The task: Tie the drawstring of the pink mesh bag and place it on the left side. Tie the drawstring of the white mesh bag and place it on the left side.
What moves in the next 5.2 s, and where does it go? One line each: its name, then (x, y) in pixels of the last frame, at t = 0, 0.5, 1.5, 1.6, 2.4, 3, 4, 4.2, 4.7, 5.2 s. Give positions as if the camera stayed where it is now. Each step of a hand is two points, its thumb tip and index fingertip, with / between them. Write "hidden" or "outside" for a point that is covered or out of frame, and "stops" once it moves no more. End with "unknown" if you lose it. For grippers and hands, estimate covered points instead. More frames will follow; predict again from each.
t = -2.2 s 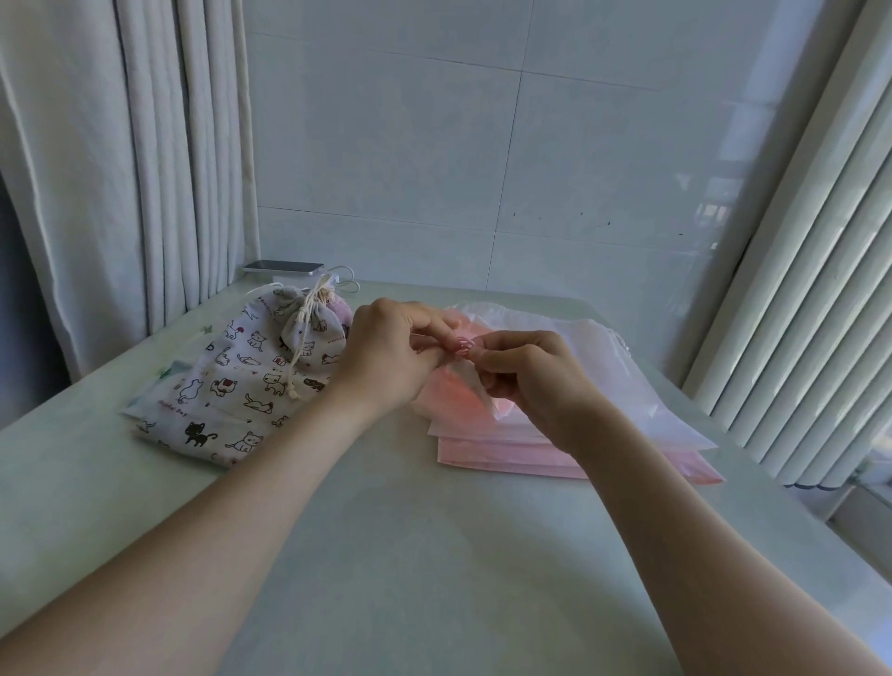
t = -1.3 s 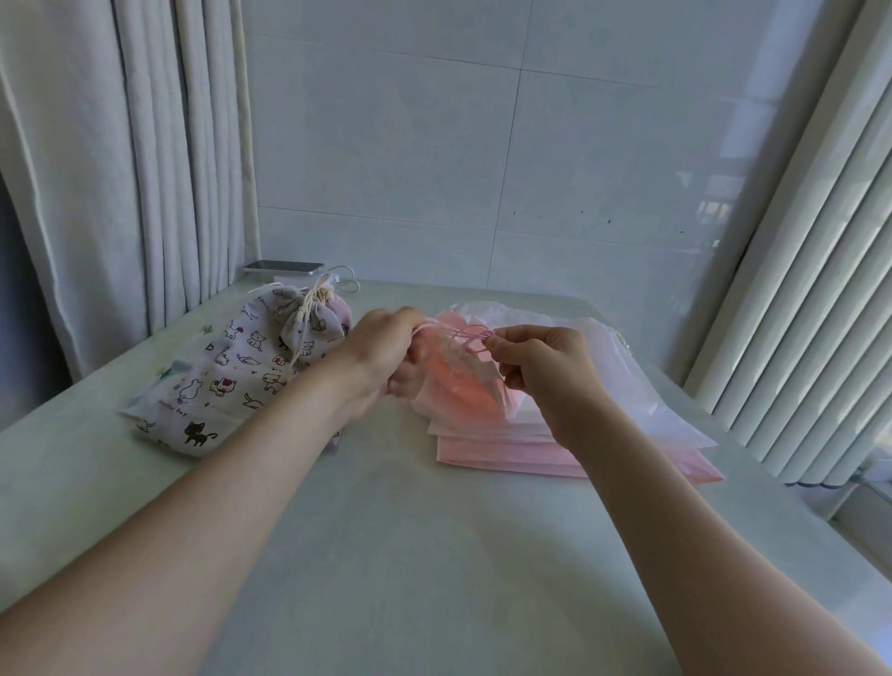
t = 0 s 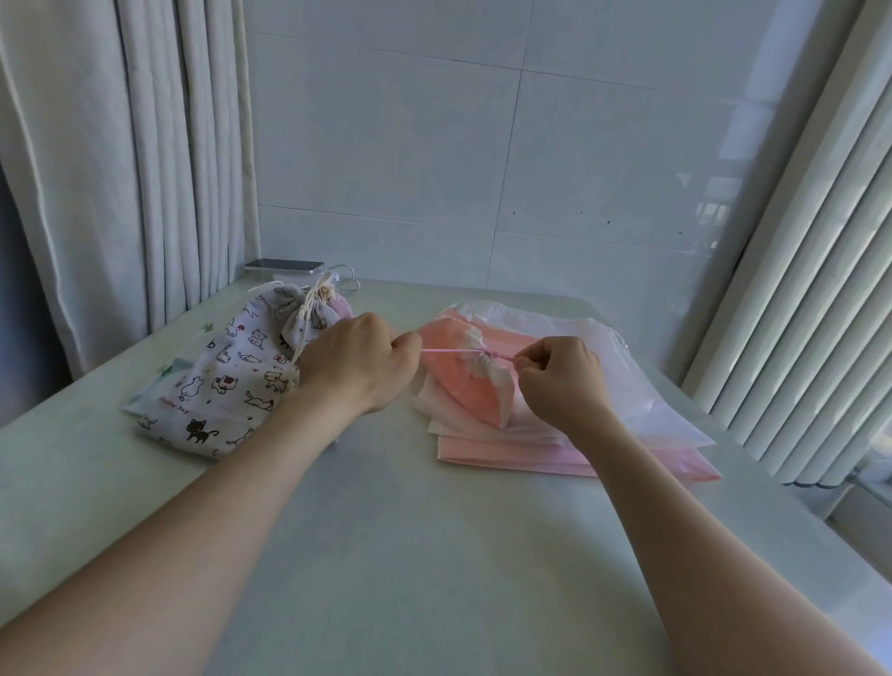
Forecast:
pink drawstring bag: (471, 365) (475, 366) (463, 281) (442, 275) (205, 332) (216, 356) (238, 367) stops
white mesh drawstring bag: (599, 365) (599, 365) (599, 365) (599, 365) (599, 365) (599, 365) (599, 365) (542, 353) (541, 298) (480, 319)
left hand: (401, 332)/(378, 367) (395, 332)/(376, 354) (412, 267)/(417, 299) (395, 246)/(396, 292) (298, 266)/(292, 266) (295, 355)/(288, 295) (438, 389)/(418, 395) (449, 394)/(446, 375) (426, 299)/(424, 315) (393, 308)/(399, 318)
right hand: (536, 371)/(528, 383) (539, 339)/(525, 342) (536, 298)/(539, 322) (534, 290)/(537, 331) (383, 328)/(397, 272) (342, 385)/(358, 350) (440, 389)/(483, 385) (479, 384)/(480, 365) (534, 357)/(507, 316) (541, 372)/(531, 347)

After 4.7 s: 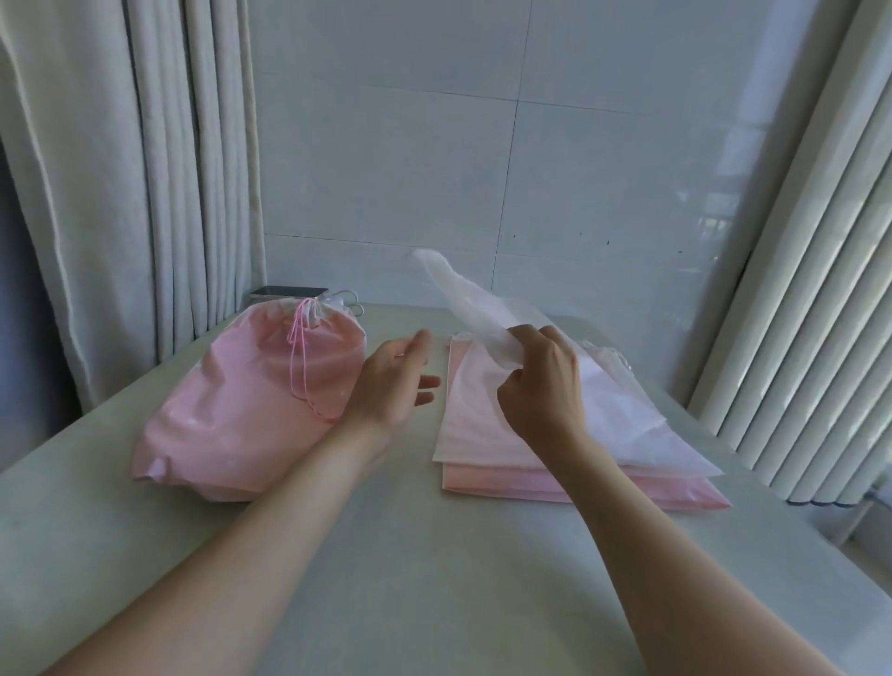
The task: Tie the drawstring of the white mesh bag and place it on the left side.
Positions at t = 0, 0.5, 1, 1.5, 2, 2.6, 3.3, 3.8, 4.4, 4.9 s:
white mesh drawstring bag: (537, 342) (488, 370) (472, 347) (487, 340) (463, 347) (454, 355) (436, 349) stops
left hand: (427, 328)/(426, 343) (396, 338)/(401, 347) (461, 359)/(455, 375) (409, 391)/(416, 318) (377, 330)/(380, 316) (383, 354)/(369, 326) (300, 361)/(323, 337) (345, 374)/(357, 380) (326, 370)/(338, 380) (359, 373)/(351, 388)
right hand: (536, 383)/(508, 343) (544, 398)/(533, 372) (452, 397)/(451, 338) (537, 376)/(522, 385) (531, 376)/(532, 378) (552, 348)/(526, 342) (579, 373)/(572, 361) (592, 364)/(567, 358) (585, 383)/(573, 375) (567, 379)/(559, 378)

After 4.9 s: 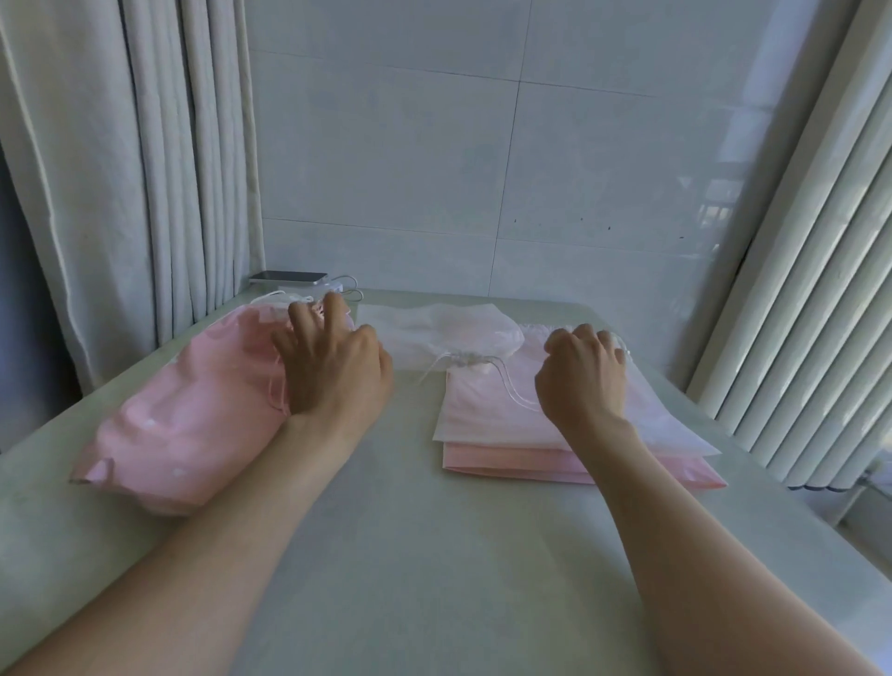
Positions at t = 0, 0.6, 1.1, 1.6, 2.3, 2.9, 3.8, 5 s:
left hand: (361, 355)/(352, 370) (423, 362)/(435, 389) (418, 334)/(412, 361) (396, 357)/(408, 306) (412, 378)/(443, 309) (415, 336)/(411, 365) (456, 372)/(432, 324) (463, 364)/(479, 389)
right hand: (568, 362)/(560, 361) (497, 358)/(502, 385) (508, 359)/(536, 372) (523, 366)/(519, 361) (484, 330)/(473, 337) (467, 377)/(443, 390) (480, 338)/(464, 330) (491, 327)/(482, 303)

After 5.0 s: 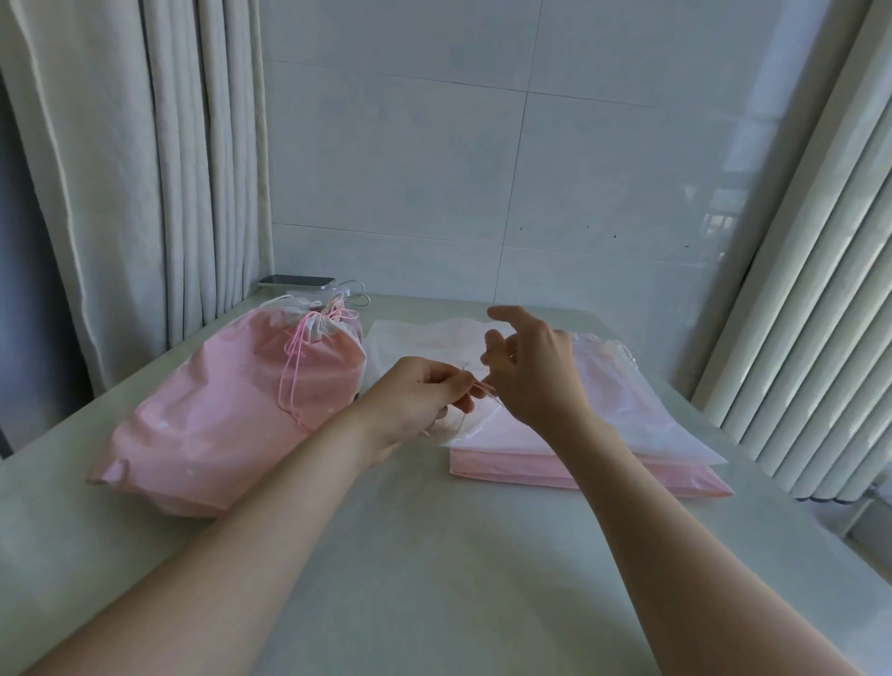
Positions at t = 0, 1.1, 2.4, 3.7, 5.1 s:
left hand: (471, 369)/(486, 394) (428, 371)/(449, 359) (396, 335)/(387, 345) (438, 360)/(407, 391) (438, 361)/(454, 370)
right hand: (498, 333)/(490, 309) (465, 361)/(454, 380) (463, 361)/(469, 380) (496, 364)/(502, 375) (456, 356)/(448, 364)

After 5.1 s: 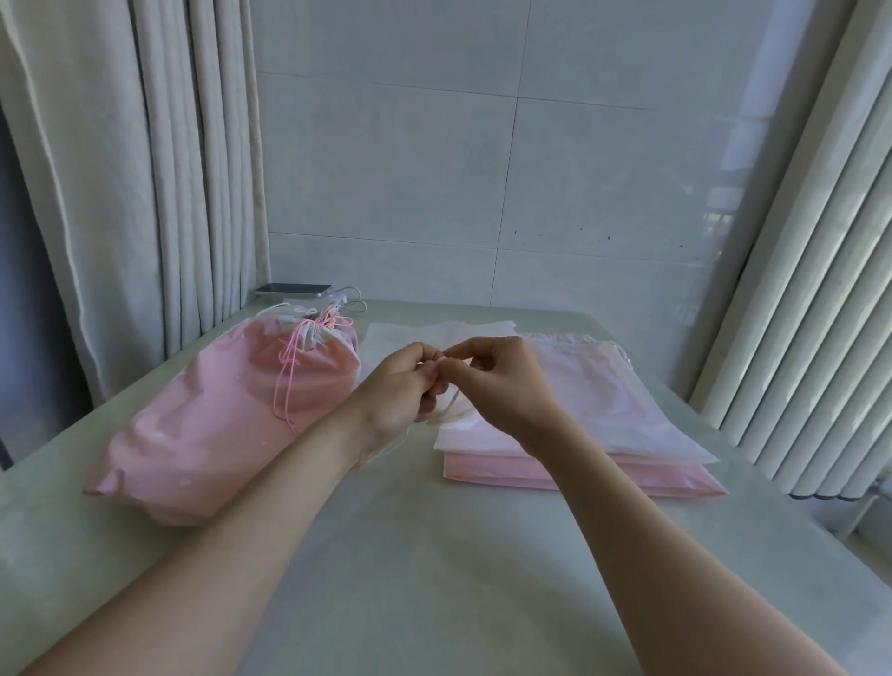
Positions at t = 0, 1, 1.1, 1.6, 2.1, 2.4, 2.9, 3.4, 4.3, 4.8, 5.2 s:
left hand: (430, 366)/(446, 375) (454, 378)/(458, 389) (456, 386)/(458, 397) (457, 412)/(462, 424) (456, 389)/(462, 408) (445, 374)/(453, 393) (437, 377)/(444, 390) (412, 382)/(412, 356) (431, 365)/(434, 350) (442, 370)/(437, 369) (397, 316)/(391, 349)
right hand: (447, 361)/(440, 369) (485, 365)/(494, 373) (480, 365)/(493, 379) (498, 319)/(490, 308) (493, 343)/(480, 327) (481, 349)/(457, 337) (439, 376)/(440, 374) (452, 369)/(442, 377) (452, 364)/(445, 374) (454, 363)/(448, 375) (486, 351)/(482, 364)

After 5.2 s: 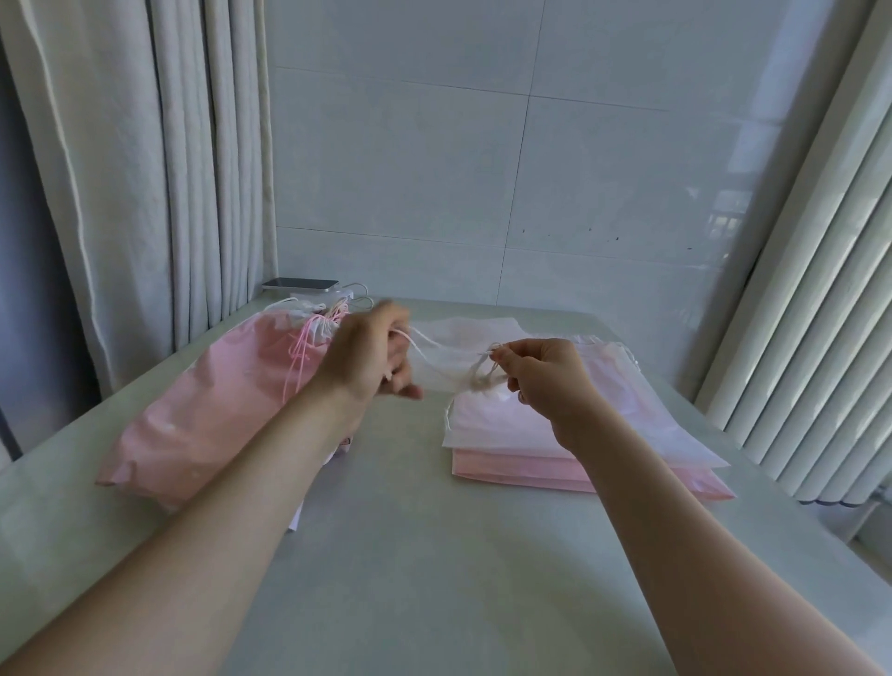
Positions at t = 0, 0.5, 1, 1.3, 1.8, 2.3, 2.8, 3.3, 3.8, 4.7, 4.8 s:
white mesh drawstring bag: (452, 350) (439, 349) (444, 347) (445, 348) (449, 351) (441, 347) (481, 324) (552, 276) (385, 338) (286, 362) (281, 368)
left hand: (409, 313)/(404, 346) (473, 394)/(446, 403) (435, 352)/(411, 380) (400, 359)/(383, 381) (424, 393)/(394, 395) (413, 378)/(397, 382) (438, 353)/(431, 342) (482, 221)/(489, 259) (309, 190)/(291, 186) (337, 373)/(293, 324) (358, 373)/(304, 290)
right hand: (497, 350)/(492, 363) (479, 349)/(471, 361) (474, 355)/(471, 360) (510, 355)/(505, 353) (542, 379)/(534, 356) (524, 319)/(521, 322) (567, 276)/(572, 256) (639, 264)/(691, 223) (475, 302)/(474, 256) (399, 382)/(374, 367) (414, 373)/(390, 362)

